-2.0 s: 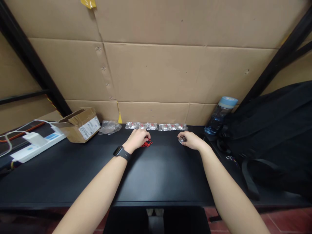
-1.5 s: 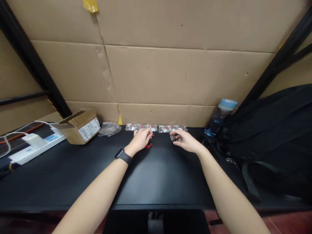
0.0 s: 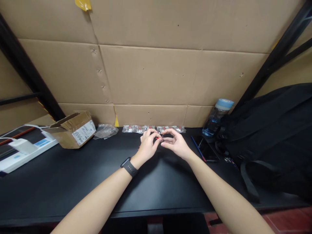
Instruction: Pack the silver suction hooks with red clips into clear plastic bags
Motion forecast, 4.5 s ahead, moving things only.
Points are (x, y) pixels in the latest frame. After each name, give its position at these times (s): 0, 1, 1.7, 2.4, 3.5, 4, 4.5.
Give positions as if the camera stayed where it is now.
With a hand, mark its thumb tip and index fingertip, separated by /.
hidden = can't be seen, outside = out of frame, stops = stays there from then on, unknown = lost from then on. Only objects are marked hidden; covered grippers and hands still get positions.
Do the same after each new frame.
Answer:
silver suction disc: (162, 137) (162, 139) (163, 144) (165, 147) (167, 153) stops
red clip: (159, 138) (161, 139) (164, 144) hidden (169, 151) stops
left hand: (160, 139)/(161, 139) (160, 139)/(161, 139) (160, 139)/(160, 137) (166, 148)/(166, 148) (163, 151)/(164, 150) (151, 139)/(153, 138) (122, 132)/(116, 128)
right hand: (162, 145)/(164, 134) (163, 139)/(163, 142) (167, 145)/(167, 147) stops

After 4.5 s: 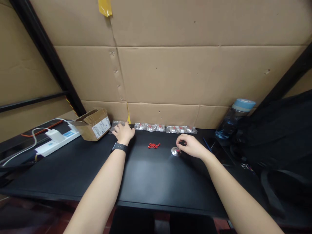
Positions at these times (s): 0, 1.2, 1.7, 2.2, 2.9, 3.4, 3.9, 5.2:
silver suction disc: hidden hidden (191, 143) (191, 143) (182, 136) (173, 134) (171, 136) (170, 137)
red clip: hidden hidden hidden (158, 144) (165, 137) (169, 136) (170, 137) hidden
left hand: (133, 129)/(128, 125) (160, 140)/(162, 141) (170, 149)/(180, 147) (158, 147)/(158, 144) (167, 138)/(167, 137) (168, 135)/(168, 137) (169, 137)/(170, 138) (168, 138)/(169, 139)
right hand: (179, 145)/(178, 146) (185, 142)/(182, 142) (191, 145)/(187, 140) (192, 147)/(187, 141) (183, 141)/(181, 130) (174, 141)/(176, 128) (171, 143)/(173, 130) (170, 144)/(172, 133)

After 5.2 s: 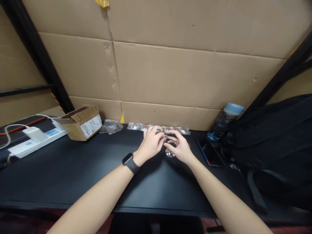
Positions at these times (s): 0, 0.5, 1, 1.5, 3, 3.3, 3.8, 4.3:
silver suction disc: (165, 138) (165, 138) (166, 137) (165, 138) (164, 148) (162, 149) (162, 152) (164, 151)
left hand: (163, 138)/(164, 139) (163, 139)/(164, 139) (164, 138)/(165, 140) (163, 139)/(164, 140) (165, 147)/(165, 147) (164, 147)/(164, 148) stops
right hand: (165, 145)/(167, 134) (164, 145)/(167, 134) (165, 143)/(169, 134) (164, 144)/(168, 134) (166, 144)/(166, 146) (168, 147)/(169, 147) (175, 151)/(175, 151) (180, 153)/(177, 152)

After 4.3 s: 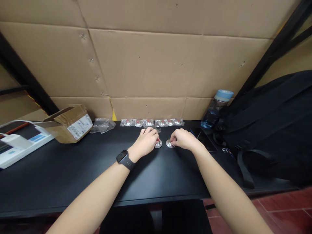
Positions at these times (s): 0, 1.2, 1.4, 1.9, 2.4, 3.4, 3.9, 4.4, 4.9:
silver suction disc: (170, 144) (163, 129) (162, 129) (161, 130) (167, 125) (171, 138) (166, 140) hidden hidden
silver suction disc: (158, 144) (160, 130) (161, 130) (160, 130) (166, 125) (170, 138) (165, 140) hidden hidden
red clip: (172, 142) (165, 129) (164, 130) (162, 130) hidden hidden hidden hidden hidden
red clip: (158, 141) (158, 129) (159, 129) (158, 130) hidden hidden hidden hidden hidden
clear plastic bag: (156, 130) hidden hidden hidden (155, 131) (160, 136) stops
left hand: (157, 140)/(157, 141) (157, 129)/(158, 129) (158, 129)/(158, 129) (158, 130)/(158, 129) (153, 131)/(153, 128) (160, 153)/(167, 147) (161, 153)/(168, 147) (159, 154)/(167, 147) (157, 152)/(165, 147)
right hand: (174, 143)/(172, 143) (164, 129)/(165, 131) (163, 130)/(164, 131) (163, 132)/(160, 124) (164, 130)/(165, 121) (169, 144)/(170, 139) (168, 142)/(168, 138) (162, 138)/(166, 133) (164, 136)/(165, 133)

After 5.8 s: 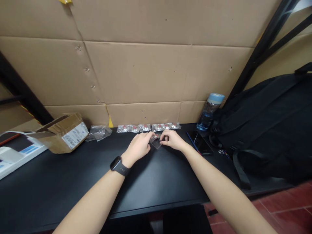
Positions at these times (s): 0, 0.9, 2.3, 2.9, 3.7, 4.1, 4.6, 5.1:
silver suction disc: hidden hidden hidden (159, 143) (146, 128) (129, 126) hidden hidden
silver suction disc: hidden hidden hidden (159, 143) (145, 128) (129, 126) hidden hidden
clear plastic bag: (156, 141) (156, 136) (158, 141) (159, 143) (146, 128) (129, 125) (124, 129) (123, 130)
left hand: (149, 144)/(156, 137) (152, 140)/(150, 129) (155, 144)/(154, 141) (154, 144)/(151, 147) (140, 129)/(140, 131) (124, 126)/(125, 126) (125, 130)/(120, 126) (116, 134)/(110, 134)
right hand: (161, 143)/(161, 141) (162, 138)/(163, 140) (161, 144)/(158, 140) (164, 143)/(160, 139) (159, 137)/(158, 131) (159, 141)/(157, 136) (158, 144)/(157, 140) (160, 144)/(158, 140)

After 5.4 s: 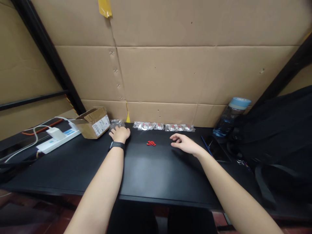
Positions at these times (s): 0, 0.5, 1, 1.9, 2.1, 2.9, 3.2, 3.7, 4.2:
clear plastic bag: (117, 124) (122, 116) (171, 135) (172, 141) stops
silver suction disc: hidden hidden hidden (188, 141) (188, 141) (171, 134) (170, 134) stops
red clip: hidden hidden hidden (153, 142) (155, 139) (167, 133) stops
left hand: (129, 129)/(123, 129) (121, 121)/(120, 110) (166, 139)/(169, 136) (153, 141)/(153, 142) (155, 137)/(155, 138) (167, 134)/(167, 135) stops
right hand: (172, 144)/(170, 140) (174, 141)/(173, 136) (186, 138)/(186, 132) (188, 145)/(184, 138) (187, 141)/(184, 135) (172, 138)/(173, 127) (170, 140)/(172, 129) stops

